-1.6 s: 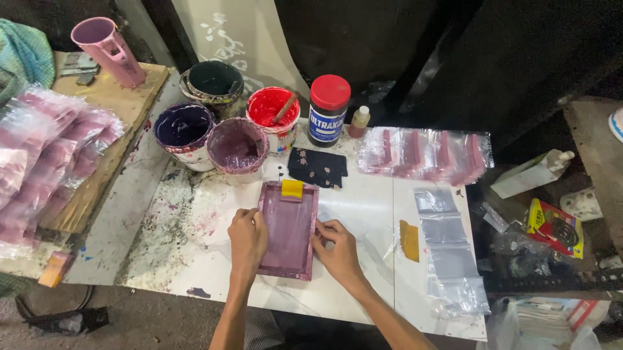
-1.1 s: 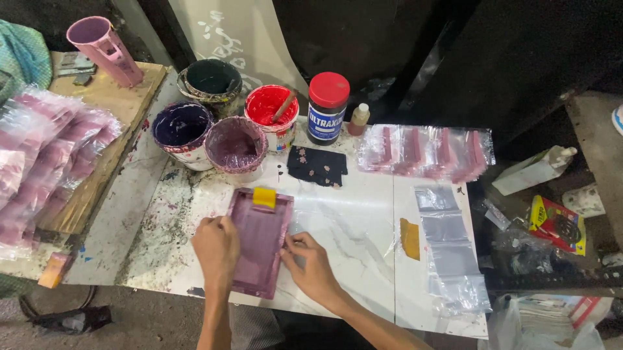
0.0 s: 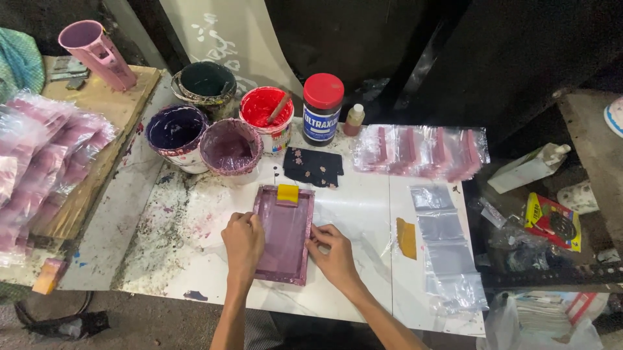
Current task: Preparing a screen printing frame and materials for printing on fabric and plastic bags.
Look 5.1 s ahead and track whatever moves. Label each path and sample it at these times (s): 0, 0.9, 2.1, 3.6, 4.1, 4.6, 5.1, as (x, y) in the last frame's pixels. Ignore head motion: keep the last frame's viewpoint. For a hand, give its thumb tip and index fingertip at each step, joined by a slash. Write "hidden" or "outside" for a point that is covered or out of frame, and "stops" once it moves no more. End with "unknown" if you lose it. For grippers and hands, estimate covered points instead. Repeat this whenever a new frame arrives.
small yellow squeegee: (287, 194) (287, 194) (273, 200) (252, 219) (251, 227) (239, 235) (254, 217)
left hand: (251, 218)/(258, 224) (247, 222)/(253, 220) (264, 284)/(256, 212) (251, 284)/(256, 216) stops
right hand: (306, 242)/(309, 224) (317, 234)/(312, 223) (296, 194)/(293, 181) (284, 218)/(283, 214) (285, 224)/(284, 225) (275, 236)/(275, 235) (287, 210)/(287, 213)

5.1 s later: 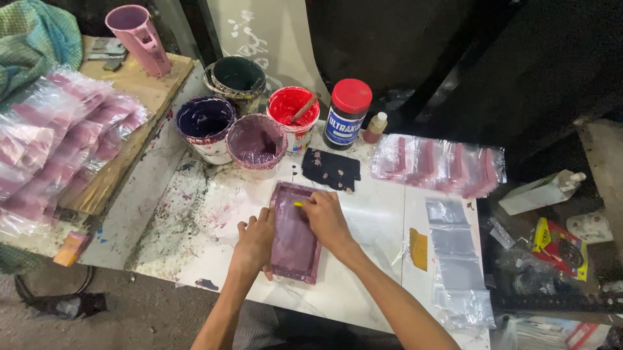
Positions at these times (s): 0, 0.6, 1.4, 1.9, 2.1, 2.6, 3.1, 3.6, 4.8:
small yellow squeegee: (300, 205) (299, 196) (297, 224) (303, 225) (295, 253) (296, 200) (298, 204) (293, 215) (302, 188)
right hand: (303, 208)/(302, 212) (302, 198)/(300, 200) (300, 228)/(292, 225) (310, 232)/(304, 224) (306, 260)/(296, 252) (298, 203)/(297, 203) (302, 208)/(297, 206) (296, 219)/(295, 218) (303, 190)/(304, 187)

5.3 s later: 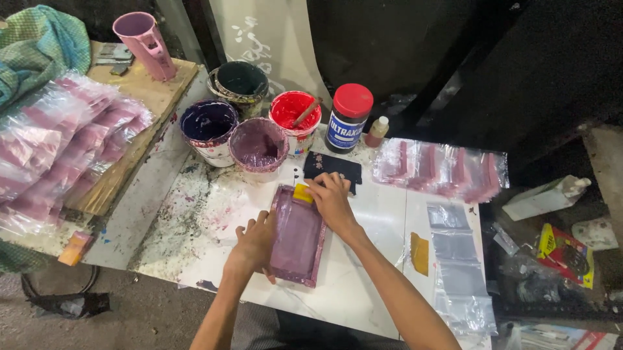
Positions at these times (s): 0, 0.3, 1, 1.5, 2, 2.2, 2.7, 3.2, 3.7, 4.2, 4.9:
left hand: (270, 276)/(274, 214) (274, 227)/(271, 208) (275, 220)/(270, 213) (274, 219)/(271, 212) (273, 219)/(271, 212) (274, 219)/(271, 212) (274, 219)/(271, 212) (274, 219)/(271, 212) (274, 219)/(271, 212) (273, 218)/(270, 212) (282, 217)/(280, 210)
right hand: (307, 190)/(305, 184) (333, 206)/(327, 196) (327, 245)/(327, 229) (327, 246)/(327, 230) (327, 246)/(327, 229) (327, 246)/(327, 229) (327, 246)/(327, 228) (326, 246)/(327, 227) (326, 246)/(327, 227) (326, 246)/(327, 226) (338, 240)/(337, 228)

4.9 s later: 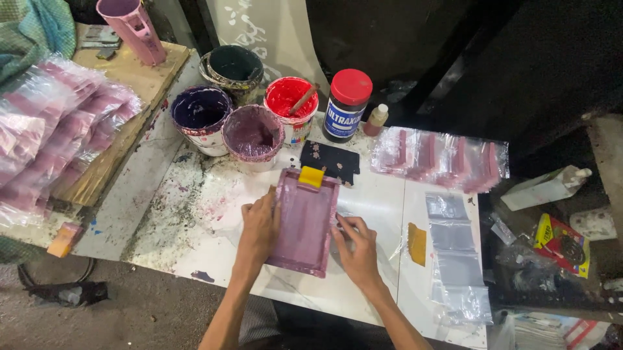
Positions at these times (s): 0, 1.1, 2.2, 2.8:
pink-stained screen printing frame: (304, 222) (334, 230) (322, 229) (323, 229)
left hand: (278, 206)/(277, 199) (274, 222)/(283, 217) (284, 227)/(296, 220) (283, 225)/(296, 219)
right hand: (335, 229)/(334, 217) (361, 235)/(363, 227) (350, 231)/(353, 225) (349, 230)/(357, 220)

